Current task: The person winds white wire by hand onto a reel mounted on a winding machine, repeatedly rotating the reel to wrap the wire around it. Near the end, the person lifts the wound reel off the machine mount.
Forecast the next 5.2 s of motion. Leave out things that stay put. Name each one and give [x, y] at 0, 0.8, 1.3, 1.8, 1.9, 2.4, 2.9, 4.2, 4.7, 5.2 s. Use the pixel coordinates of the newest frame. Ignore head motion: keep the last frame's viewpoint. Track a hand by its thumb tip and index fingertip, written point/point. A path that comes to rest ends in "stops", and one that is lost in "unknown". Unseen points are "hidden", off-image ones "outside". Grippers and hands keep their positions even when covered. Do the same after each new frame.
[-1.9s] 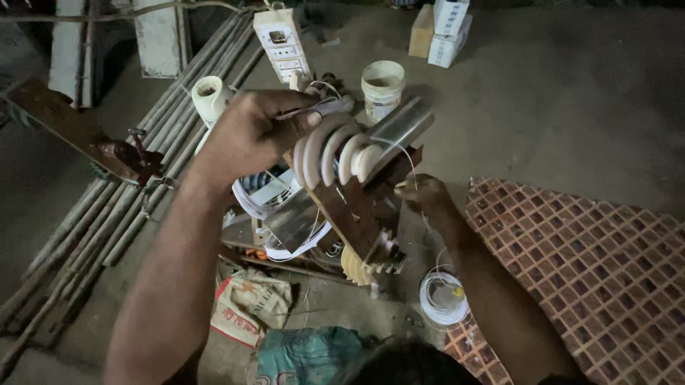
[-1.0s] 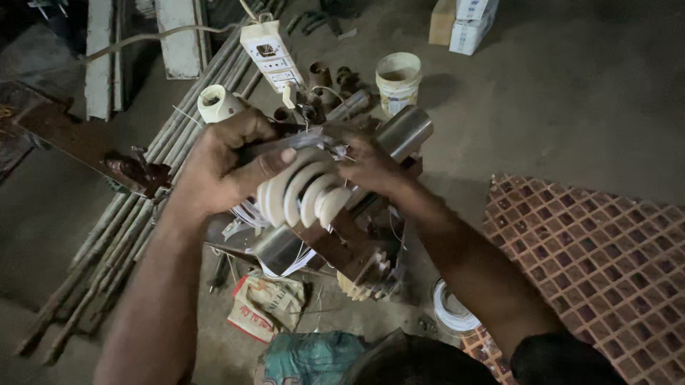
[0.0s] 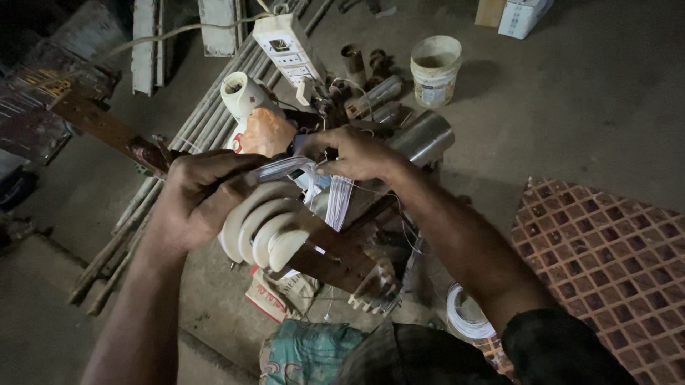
white wire: [291, 168] [295, 168] [311, 151] [320, 158] [311, 165] [322, 168] [332, 169] [403, 233] [417, 227] [394, 257]
stepped white reel on wooden arm: [268, 227] [283, 228] [312, 216] [306, 225] [298, 233] [299, 242] [297, 247] [291, 232] [334, 220] [376, 207]
left hand: [249, 181]/[260, 168] [257, 177]/[275, 160] [290, 188]/[302, 172] [291, 170]/[296, 180] [292, 178]/[300, 183] [284, 186]/[289, 186] [282, 191]/[289, 182] [245, 216]/[251, 218] unknown
right hand: [319, 175]/[301, 152] [319, 167]/[306, 148] [342, 147]/[334, 136] [338, 156]/[326, 141] [333, 163]/[321, 148] [346, 158]/[339, 135] [358, 181]/[354, 176] [433, 272]/[425, 263] [409, 312]/[413, 305] [398, 308]/[406, 317]

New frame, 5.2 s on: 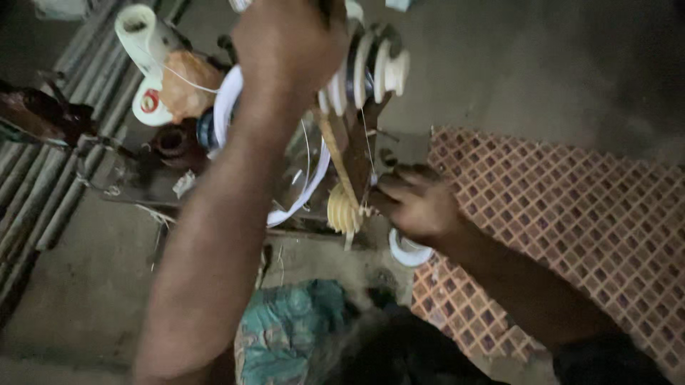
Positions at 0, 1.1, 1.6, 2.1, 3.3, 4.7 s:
white wire: [367, 144] [362, 141] [355, 152] [378, 147] [364, 146] [361, 146]
stepped white reel on wooden arm: [362, 70] hidden hidden [423, 67] [419, 75] [416, 82]
right hand: [378, 191]/[388, 196] [408, 71]/[405, 77] [379, 178]/[377, 181] [383, 219]/[388, 215] [380, 190]/[381, 176] [376, 191]/[379, 194]

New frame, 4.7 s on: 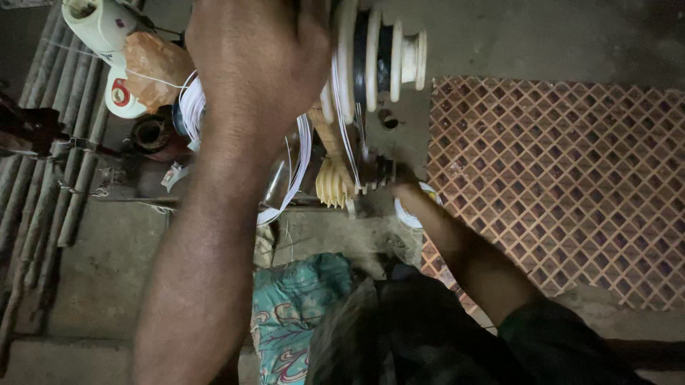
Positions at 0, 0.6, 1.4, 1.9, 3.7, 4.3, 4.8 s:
stepped white reel on wooden arm: [375, 59] [366, 48] [374, 64] [375, 64] [375, 62] [373, 63] [360, 59]
left hand: outside/[303, 1] outside outside outside outside outside outside
right hand: [363, 171]/[367, 173] [372, 99]/[408, 83] [363, 170]/[364, 169] [365, 175]/[381, 176] outside [351, 175]/[362, 176] [350, 110]/[385, 92]

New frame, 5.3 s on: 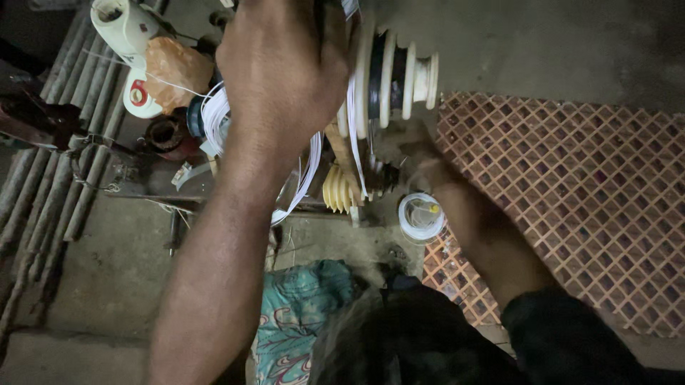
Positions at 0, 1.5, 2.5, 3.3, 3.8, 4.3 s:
left hand: [327, 2]/outside [332, 8]/[324, 11] outside [324, 7]/[329, 8] [341, 19]/[325, 19] [324, 8]/[326, 1]
right hand: [377, 125]/[372, 113] [375, 147]/[376, 145] unknown

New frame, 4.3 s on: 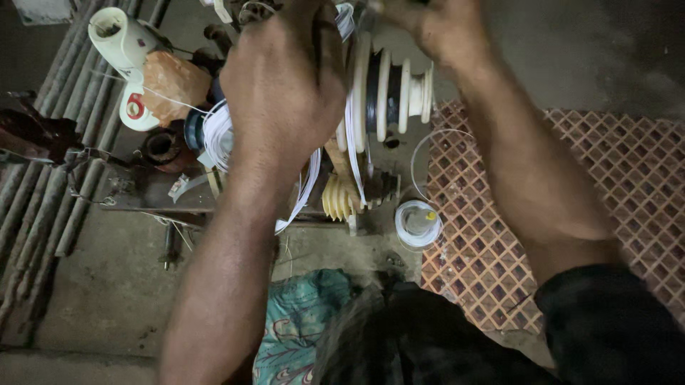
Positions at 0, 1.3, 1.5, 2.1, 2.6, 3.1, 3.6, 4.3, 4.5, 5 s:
white wire: [351, 141] [355, 150] [347, 143] [340, 149] [354, 141] [346, 144] [339, 147] [351, 145] [344, 146] [336, 150]
stepped white reel on wooden arm: [383, 94] [372, 84] [386, 97] [388, 97] [390, 95] [389, 98] stops
left hand: [322, 25]/[324, 18] [329, 18]/[327, 18] [321, 29]/[330, 19] [318, 36]/[315, 23] [334, 22]/[340, 11] [333, 26]/[330, 21] [319, 29]/[326, 29] [332, 31]/[332, 22] [327, 37]/[331, 29] [319, 29]/[316, 37]
right hand: [381, 13]/outside [366, 124]/[392, 112] [386, 20]/[399, 13] [373, 180]/[373, 182] [360, 190]/[370, 181] [376, 66]/[381, 74] [363, 206]/[365, 208] [379, 14]/[392, 5] [391, 53]/[387, 48] [367, 183]/[370, 189]

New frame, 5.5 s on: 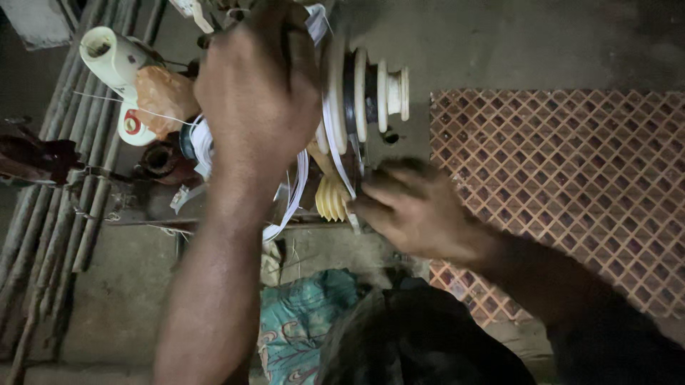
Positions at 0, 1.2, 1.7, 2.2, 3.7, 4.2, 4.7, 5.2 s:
white wire: [333, 144] [326, 144] [333, 141] [337, 143] [336, 146] [327, 145] [324, 146] [309, 151]
stepped white reel on wooden arm: [362, 94] [356, 93] [363, 88] [361, 94] [362, 99] [357, 98] [340, 88] [341, 106]
left hand: [291, 26]/[299, 25] [283, 28]/[289, 21] [293, 26]/[299, 20] [289, 32]/[293, 18] [295, 40]/[299, 18] [292, 31]/[300, 23] [303, 22]/[305, 18] [275, 44]/[289, 24]
right hand: [354, 201]/[354, 200] [357, 204]/[363, 209] [339, 172]/[373, 163] [368, 100]/[361, 92] [374, 134]/[365, 126] [356, 217]/[358, 211] [335, 144]/[363, 123] [370, 120]/[369, 120]

